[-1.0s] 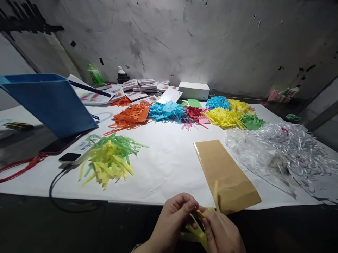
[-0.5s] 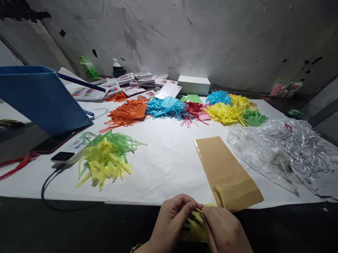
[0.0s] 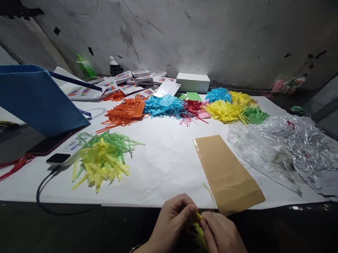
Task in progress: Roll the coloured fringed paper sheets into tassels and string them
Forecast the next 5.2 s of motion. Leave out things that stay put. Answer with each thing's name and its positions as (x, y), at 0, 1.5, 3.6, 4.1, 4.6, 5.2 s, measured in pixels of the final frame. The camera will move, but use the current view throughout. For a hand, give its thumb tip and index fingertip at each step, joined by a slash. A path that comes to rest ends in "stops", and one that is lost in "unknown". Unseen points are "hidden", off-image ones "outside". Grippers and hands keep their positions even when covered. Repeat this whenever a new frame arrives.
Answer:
yellow paper tassel: (198, 231) (208, 232) (55, 102) stops
stack of pink fringed paper: (201, 116) (201, 116) (201, 116) (197, 107) (202, 94) (207, 143)
left hand: (198, 203)/(194, 216) (206, 221)/(201, 224) (207, 119)/(206, 116) (211, 94)/(209, 93) (210, 60)/(200, 63) (205, 116)/(199, 111)

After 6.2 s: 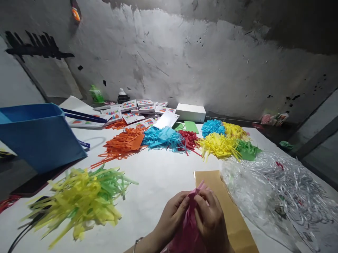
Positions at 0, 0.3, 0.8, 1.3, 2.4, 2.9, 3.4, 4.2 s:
stack of pink fringed paper: (190, 223) (190, 225) (190, 227) (189, 227) (93, 184) (99, 182) stops
pink fringed paper sheet: hidden hidden hidden hidden (204, 195) (193, 219) (201, 234) (208, 237)
pink fringed paper sheet: hidden hidden hidden hidden (204, 195) (193, 222) (201, 236) (209, 240)
left hand: (192, 198)/(199, 194) (189, 199)/(197, 191) (194, 201)/(198, 198) (184, 202)/(194, 194) (96, 168)/(93, 161) (191, 223)/(201, 221) (194, 199)/(197, 218) (205, 206)/(215, 222)
right hand: (200, 205)/(193, 198) (193, 203)/(193, 197) (192, 207)/(195, 213) (201, 201)/(193, 198) (214, 180)/(216, 170) (210, 216)/(200, 202) (222, 237)/(213, 215) (230, 246)/(221, 217)

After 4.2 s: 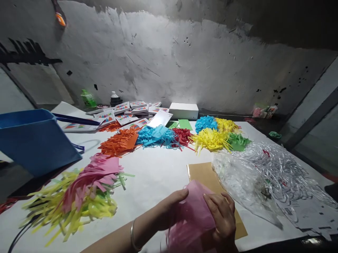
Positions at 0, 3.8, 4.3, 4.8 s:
pink fringed paper sheet: (193, 214) (203, 212) (174, 210) (177, 207)
pink fringed paper sheet: (193, 216) (200, 213) (172, 210) (173, 207)
left hand: (189, 189)/(199, 202) (198, 238)/(206, 234) (138, 185)/(138, 176) (170, 220)/(173, 221)
right hand: (212, 219)/(205, 198) (229, 203)/(217, 189) (188, 217)/(183, 204) (179, 228)/(181, 213)

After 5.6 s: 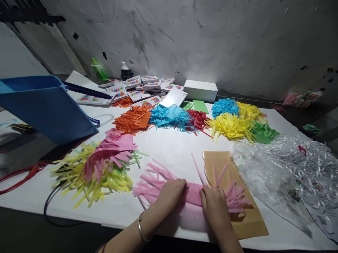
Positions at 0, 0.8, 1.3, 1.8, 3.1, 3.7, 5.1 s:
pink fringed paper sheet: (193, 193) (193, 192) (191, 193) (191, 194) (192, 201) (189, 197) (191, 198)
left hand: (184, 186)/(183, 192) (188, 197)/(187, 201) (180, 189)/(178, 194) (187, 194)/(187, 195) (187, 196)/(187, 197) (187, 196)/(185, 198) (189, 195)/(185, 201)
right hand: (204, 189)/(201, 197) (196, 203)/(190, 199) (203, 190)/(200, 195) (191, 198)/(190, 198) (197, 202)/(194, 206) (191, 200)/(186, 202) (197, 202)/(192, 204)

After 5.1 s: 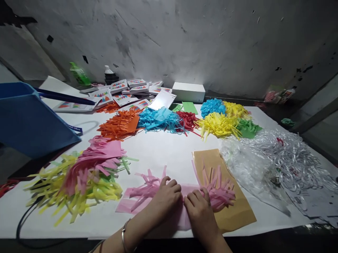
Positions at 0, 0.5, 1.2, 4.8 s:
pink fringed paper sheet: (183, 198) (184, 190) (299, 236) (269, 234)
pink fringed paper sheet: (181, 209) (181, 209) hidden (177, 187)
right hand: (189, 201)/(184, 203) (187, 194)/(185, 199) outside/(276, 231) (280, 234)/(261, 221)

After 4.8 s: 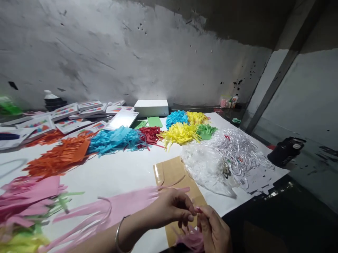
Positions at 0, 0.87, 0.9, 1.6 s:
pink fringed paper sheet: (196, 223) (165, 252) outside outside
left hand: (197, 220)/(193, 218) (158, 229)/(164, 236) (158, 230)/(164, 237) (160, 236)/(163, 250)

